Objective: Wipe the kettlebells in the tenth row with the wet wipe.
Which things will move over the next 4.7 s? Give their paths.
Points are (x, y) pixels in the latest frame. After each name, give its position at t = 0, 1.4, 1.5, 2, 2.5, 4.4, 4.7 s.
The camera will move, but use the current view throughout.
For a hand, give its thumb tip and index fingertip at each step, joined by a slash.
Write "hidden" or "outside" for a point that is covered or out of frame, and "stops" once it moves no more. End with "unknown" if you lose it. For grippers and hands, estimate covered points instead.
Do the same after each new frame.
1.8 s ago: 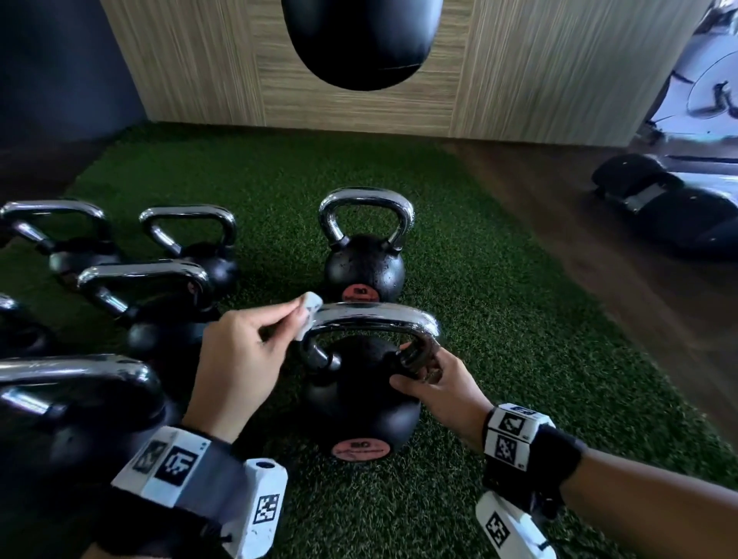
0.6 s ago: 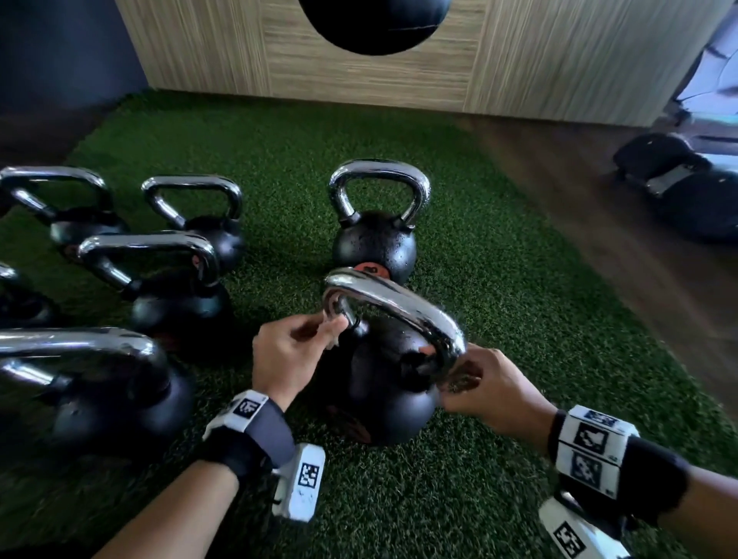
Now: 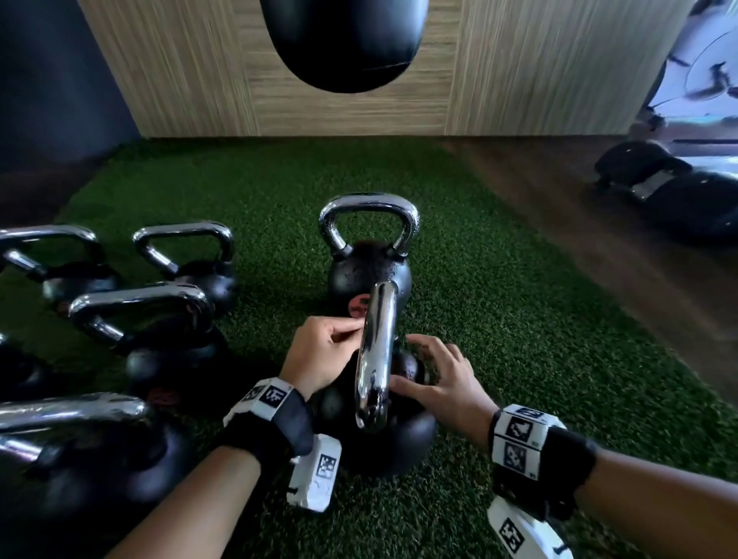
white wet wipe: hidden (349, 375) (345, 393) (351, 430) (324, 352) (393, 290) (393, 325)
left hand: (366, 332)/(369, 328) (354, 377)/(359, 359) (350, 395)/(353, 375) (354, 424)/(362, 409) (316, 360)/(319, 337) unknown
right hand: (383, 389)/(397, 344) (389, 387)/(399, 343) (389, 386)/(400, 344) (389, 385)/(400, 345) (376, 362)/(368, 310) (404, 312)/(395, 289) (399, 338)/(397, 313)

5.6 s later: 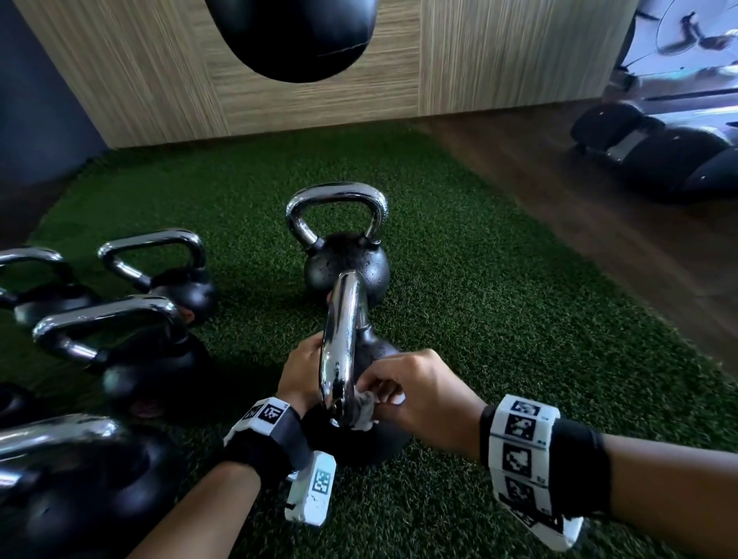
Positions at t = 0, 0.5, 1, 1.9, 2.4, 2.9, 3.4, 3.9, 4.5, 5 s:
white wet wipe: (364, 409) (364, 396) (363, 333) hidden hidden (347, 356) (387, 332) (418, 313) (424, 309) (399, 209)
black kettlebell with chrome handle: (351, 376) (356, 377) (361, 377) (372, 376) (374, 375) (355, 381) (366, 376) (362, 374) (361, 379) (358, 359)
right hand: (365, 407)/(354, 388) (366, 392)/(352, 392) (357, 353)/(338, 341) (354, 300)/(367, 298) (353, 326)/(362, 317) (286, 394)/(329, 392) (330, 392)/(352, 372) (397, 332)/(385, 301) (408, 331)/(386, 304) (392, 222)/(376, 194)

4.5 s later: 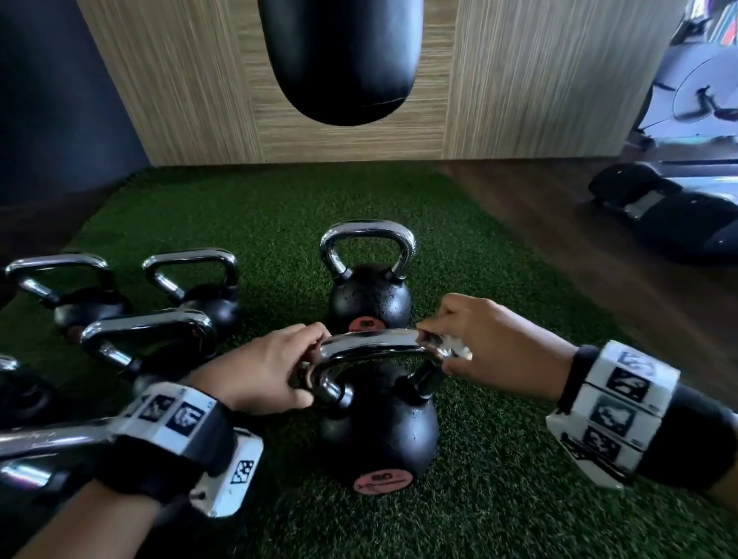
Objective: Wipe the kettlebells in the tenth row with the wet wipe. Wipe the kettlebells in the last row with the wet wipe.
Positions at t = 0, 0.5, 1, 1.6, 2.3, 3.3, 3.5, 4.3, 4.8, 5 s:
white wet wipe: (453, 348) (432, 251) (418, 214) (376, 213) (379, 222) (419, 244) (420, 250) (387, 261) (357, 236) (360, 211)
black kettlebell with chrome handle: (378, 410) (376, 390) (376, 390) (376, 390) (376, 390) (376, 390) (376, 390) hidden hidden hidden
left hand: (315, 395)/(331, 357) (324, 301)/(342, 292) (384, 283)/(376, 251) (403, 293)/(387, 264) (402, 292)/(388, 259) (401, 294)/(389, 261) (402, 295)/(388, 261) (359, 238)/(363, 248) (363, 220)/(371, 225) (353, 205)/(360, 202)
right hand: (436, 367)/(417, 340) (426, 262)/(412, 235) (415, 224)/(409, 197) (368, 224)/(366, 201) (373, 229)/(370, 219) (414, 264)/(414, 253) (414, 272)/(417, 262) (391, 268)/(379, 255) (358, 230)/(376, 198) (376, 241)/(404, 194)

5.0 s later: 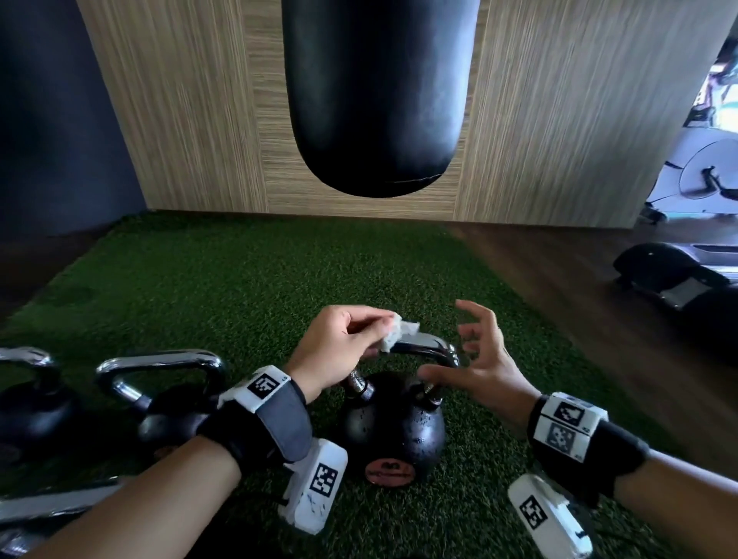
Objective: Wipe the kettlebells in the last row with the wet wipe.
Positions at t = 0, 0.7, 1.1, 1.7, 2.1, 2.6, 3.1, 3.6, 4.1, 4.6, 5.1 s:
white wet wipe: (397, 331) (357, 342) (337, 348) (343, 393) (351, 378) (378, 358) (378, 339) (381, 333) (374, 385) (377, 436) (367, 378)
left hand: (389, 323)/(397, 317) (381, 325)/(383, 326) (332, 339)/(339, 340) (342, 378)/(350, 395) (360, 358)/(348, 384) (374, 355)/(381, 375) (382, 333)/(385, 326) (376, 335)/(382, 326) (376, 383)/(380, 379) (382, 433)/(385, 420) (367, 380)/(366, 371)
right hand: (421, 381)/(454, 306) (414, 407)/(427, 403) (414, 408)/(424, 399) (413, 410)/(421, 394) (429, 446)/(433, 424) (400, 407)/(399, 391) (394, 406)/(403, 371) (401, 407)/(406, 370) (394, 403)/(403, 369) (392, 403)/(403, 371) (415, 343)/(410, 334)

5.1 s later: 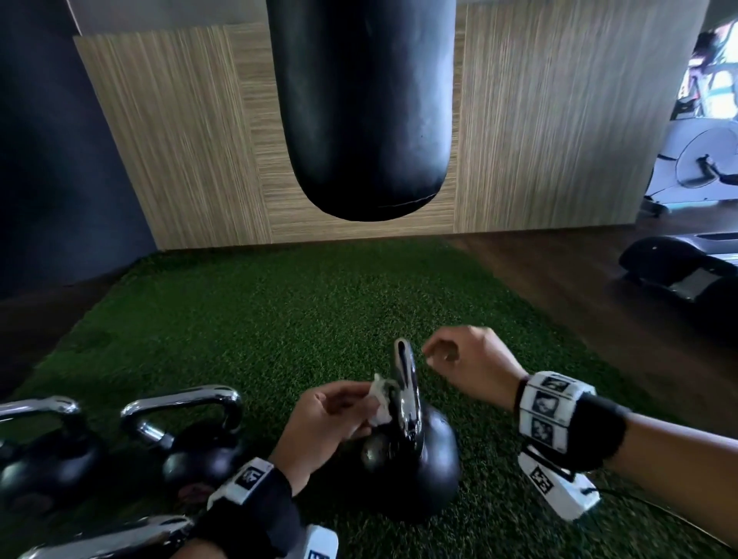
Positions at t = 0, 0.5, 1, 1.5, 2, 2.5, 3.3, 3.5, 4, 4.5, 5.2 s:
white wet wipe: (379, 400) (396, 360) (419, 385) (413, 362) (415, 348) (420, 385) hidden hidden hidden hidden (389, 359)
left hand: (379, 402)/(378, 394) (389, 345)/(404, 354) (438, 489)/(403, 402) (436, 477)/(397, 393) (435, 480)/(393, 395) (435, 478)/(390, 396) (433, 480)/(405, 405) (434, 481)/(407, 414) (434, 481)/(402, 423) (432, 480)/(387, 394) (433, 482)/(386, 395)
right hand: (423, 361)/(418, 353) (404, 363)/(403, 342) (415, 385)/(416, 373) (408, 366)/(411, 357) (419, 354)/(409, 338) (421, 395)/(420, 373) (423, 439)/(415, 430) (424, 429)/(413, 434) (415, 427)/(400, 425) (405, 391)/(411, 371) (402, 352)/(417, 350)

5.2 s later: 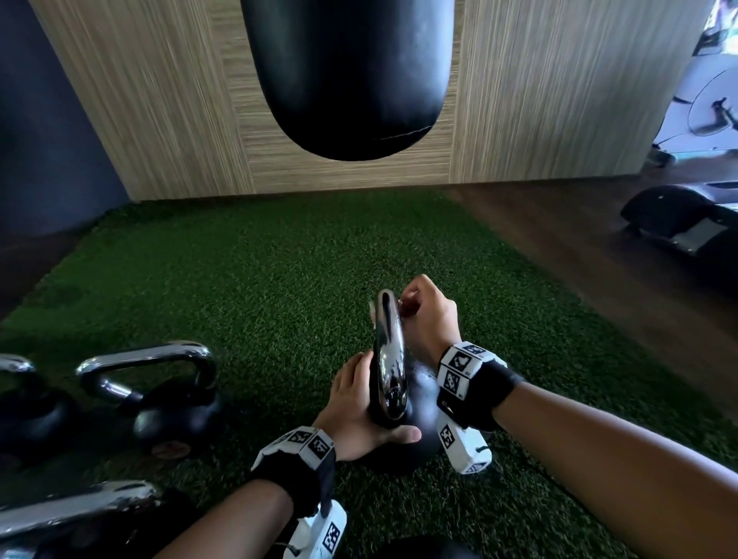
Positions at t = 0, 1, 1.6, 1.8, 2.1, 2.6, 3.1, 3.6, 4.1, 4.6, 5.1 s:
white wet wipe: (374, 311) hidden hidden hidden (438, 332) (445, 319) (428, 294) (435, 306) (457, 325) (463, 325) (471, 326)
left hand: (418, 438)/(371, 349) (349, 316)/(398, 260) (395, 315)/(390, 313) (384, 309)/(370, 309) (374, 314)/(364, 312) (351, 320)/(350, 319) (343, 358)/(332, 335) (368, 375)/(342, 377) (366, 374)/(341, 375) (366, 379)/(350, 372) (344, 359)/(334, 301)
right hand: (388, 304)/(404, 302) (414, 369)/(414, 371) (381, 381)/(415, 368) (408, 370)/(425, 348) (413, 370)/(424, 341) (426, 350)/(438, 329) (433, 312)/(416, 286) (432, 309)/(420, 307) (465, 326)/(457, 342) (457, 363)/(444, 367) (472, 319)/(473, 315)

